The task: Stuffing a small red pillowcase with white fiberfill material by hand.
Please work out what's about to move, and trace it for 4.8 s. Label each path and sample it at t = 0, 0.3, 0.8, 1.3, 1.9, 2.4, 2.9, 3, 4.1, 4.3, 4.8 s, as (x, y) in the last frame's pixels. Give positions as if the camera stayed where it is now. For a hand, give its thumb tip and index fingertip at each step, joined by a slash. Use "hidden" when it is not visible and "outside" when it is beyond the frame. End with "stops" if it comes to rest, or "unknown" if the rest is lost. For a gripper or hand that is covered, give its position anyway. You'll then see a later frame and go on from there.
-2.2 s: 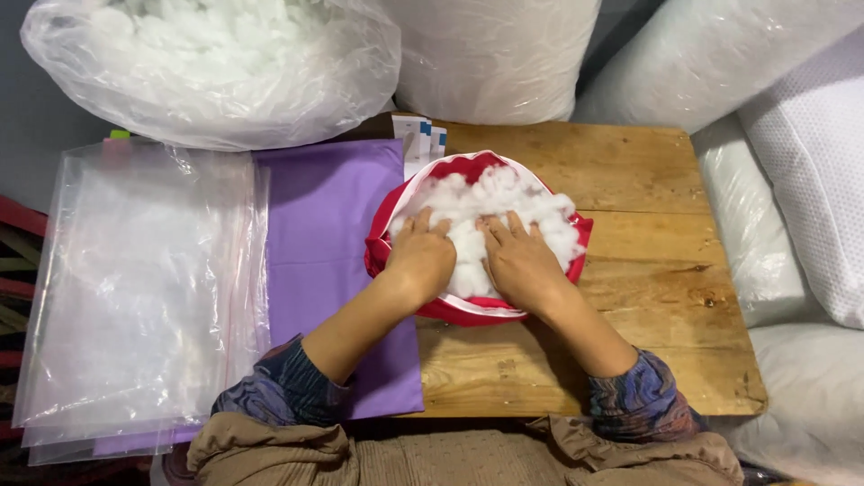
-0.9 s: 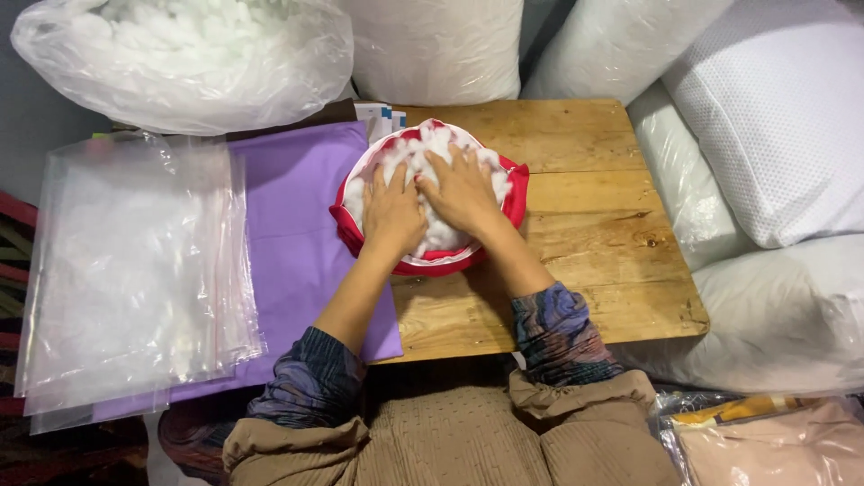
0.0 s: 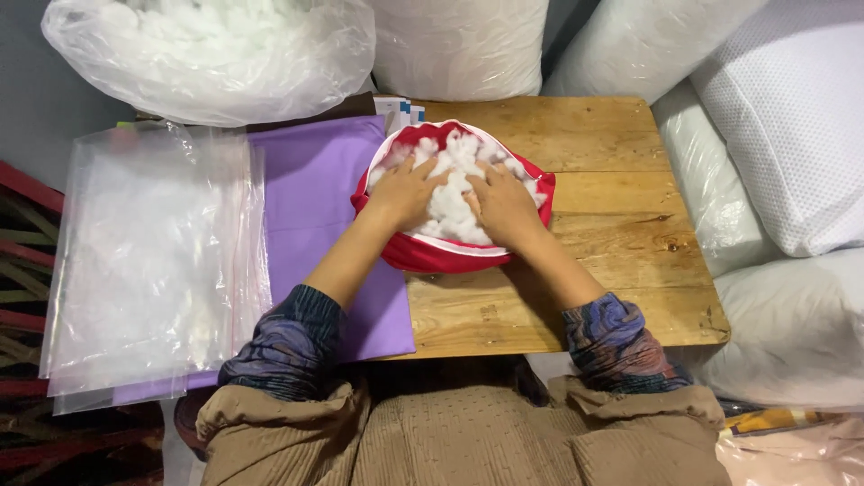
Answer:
left hand: (426, 217)/(444, 177) (432, 221)/(433, 162) (426, 225)/(430, 179) (502, 183)/(497, 156) (455, 174)/(463, 164) (439, 235)/(437, 180) (466, 220)/(458, 151) (466, 218)/(457, 149) (213, 34)/(182, 2) (182, 26)/(159, 2) (200, 33)/(199, 22)
right hand: (467, 194)/(466, 178) (430, 189)/(426, 159) (455, 198)/(461, 181) (448, 219)/(450, 193) (455, 189)/(471, 152) (467, 219)/(462, 180) (465, 191)/(472, 153) (465, 182)/(467, 145) (291, 59)/(266, 3) (251, 25)/outside unknown

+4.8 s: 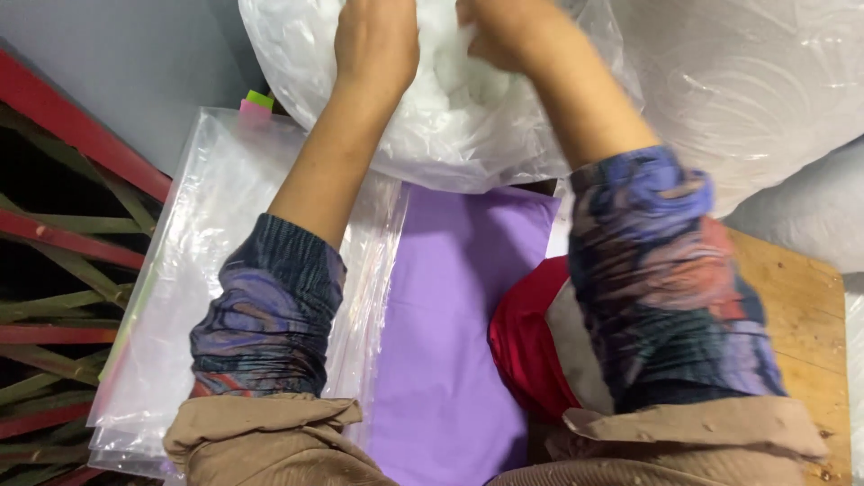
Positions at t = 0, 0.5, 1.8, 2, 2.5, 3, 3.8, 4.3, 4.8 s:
handful of white fiberfill: hidden (497, 5) (663, 313) (653, 310) (670, 328) (692, 342) (669, 329) (680, 337) (693, 353)
left hand: (392, 30)/(399, 18) outside (632, 293)/(618, 287) (640, 303)/(625, 291) (675, 334)/(648, 319) (676, 318)/(642, 314) (677, 364)/(691, 325) (664, 318)/(652, 310) (686, 361)/(694, 345)

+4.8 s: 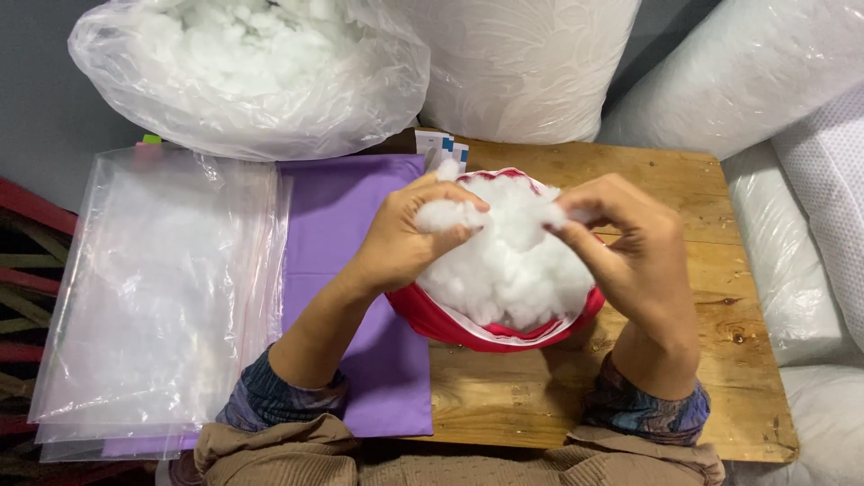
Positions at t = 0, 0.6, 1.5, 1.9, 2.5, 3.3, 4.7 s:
handful of white fiberfill: (475, 216) (462, 213) (471, 224) (467, 236) (462, 233) (465, 232) (449, 237)
left hand: (479, 227)/(481, 212) (462, 197)/(450, 191) (473, 228)/(475, 215) (453, 225)/(461, 219) (421, 211)/(433, 199) (416, 201)/(419, 187) (437, 208)/(442, 193)
right hand: (549, 220)/(557, 219) (521, 254)/(521, 252) (518, 244)/(521, 235) (568, 244)/(562, 241) (595, 250)/(589, 244) (619, 252)/(615, 247) (518, 251)/(508, 241)

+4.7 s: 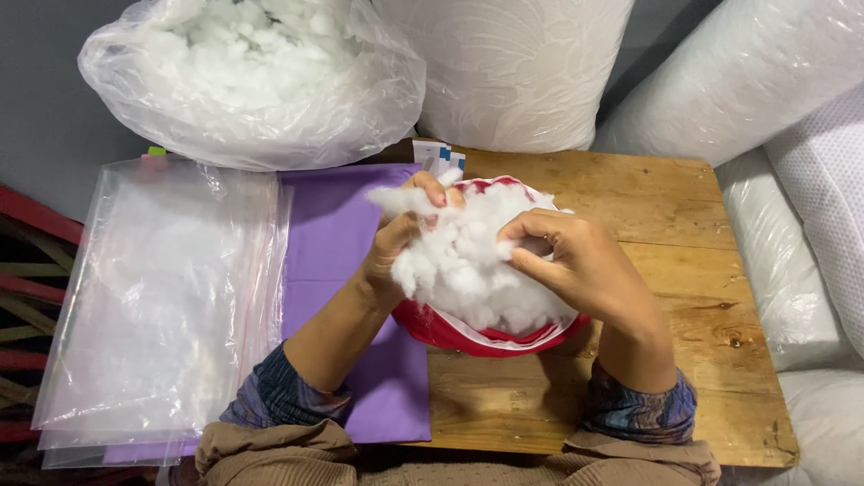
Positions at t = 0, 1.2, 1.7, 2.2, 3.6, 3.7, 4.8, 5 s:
handful of white fiberfill: (445, 240) (446, 240) (463, 239) (463, 243) (438, 237) (443, 235) (470, 227) (456, 224)
left hand: (433, 213)/(438, 198) (437, 228)/(443, 214) (426, 224)/(440, 212) (449, 240)/(451, 223) (434, 203)/(429, 189) (440, 210)/(434, 193) (458, 216)/(450, 194) (465, 227)/(456, 203)
right hand: (513, 254)/(503, 244) (522, 261)/(527, 235) (589, 250)/(594, 244) (554, 246)/(557, 239) (494, 284)/(493, 278) (503, 262)/(498, 257) (578, 246)/(577, 237) (669, 264)/(667, 239)

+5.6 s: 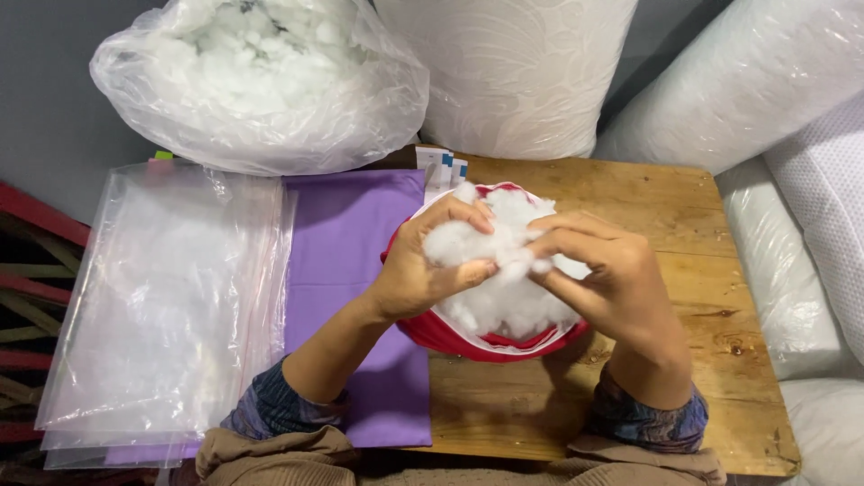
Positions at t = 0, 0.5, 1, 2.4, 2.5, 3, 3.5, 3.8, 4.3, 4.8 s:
handful of white fiberfill: (483, 247) (445, 228) (485, 250) (479, 257) (482, 256) (505, 259) (510, 256) (534, 252) (480, 241) (432, 230)
left hand: (494, 267)/(485, 235) (468, 247)/(468, 207) (474, 256)/(478, 242) (492, 288)/(484, 233) (491, 288)/(483, 237) (477, 273)/(477, 232) (473, 278)/(474, 250) (481, 276)/(474, 241) (489, 259)/(486, 233) (463, 233)/(455, 212)
right hand: (530, 269)/(535, 265) (684, 299)/(697, 260) (556, 254)/(550, 247) (524, 275)/(510, 248) (538, 264)/(530, 251) (591, 283)/(582, 270) (585, 267)/(598, 255) (642, 271)/(667, 256) (530, 262)/(544, 248) (641, 256)/(652, 228)

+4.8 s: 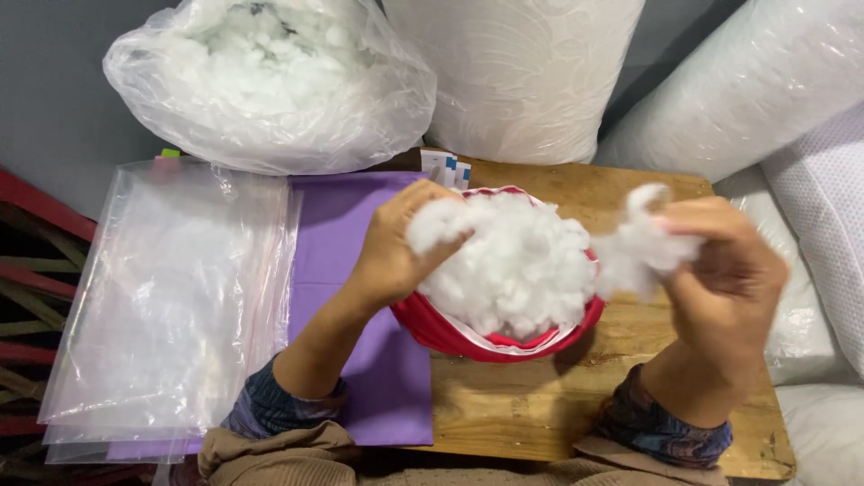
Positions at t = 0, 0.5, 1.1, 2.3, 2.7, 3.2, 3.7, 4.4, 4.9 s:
handful of white fiberfill: (443, 227) (466, 245) (444, 226) (473, 256) (461, 245) (446, 228) (476, 242) (476, 233) (477, 225)
left hand: (473, 230)/(466, 209) (466, 262)/(472, 244) (474, 243)/(487, 201) (493, 290)/(496, 246) (466, 226)/(475, 222) (464, 202)/(476, 197) (508, 276)/(501, 191) (481, 250)/(473, 223) (469, 236)/(464, 207)
right hand: (648, 255)/(659, 227) (485, 287)/(486, 254) (500, 312)/(508, 243) (505, 269)/(504, 265) (593, 241)/(615, 233) (449, 277)/(445, 232) (500, 241)/(493, 223) (523, 265)/(525, 218) (578, 244)/(576, 232)

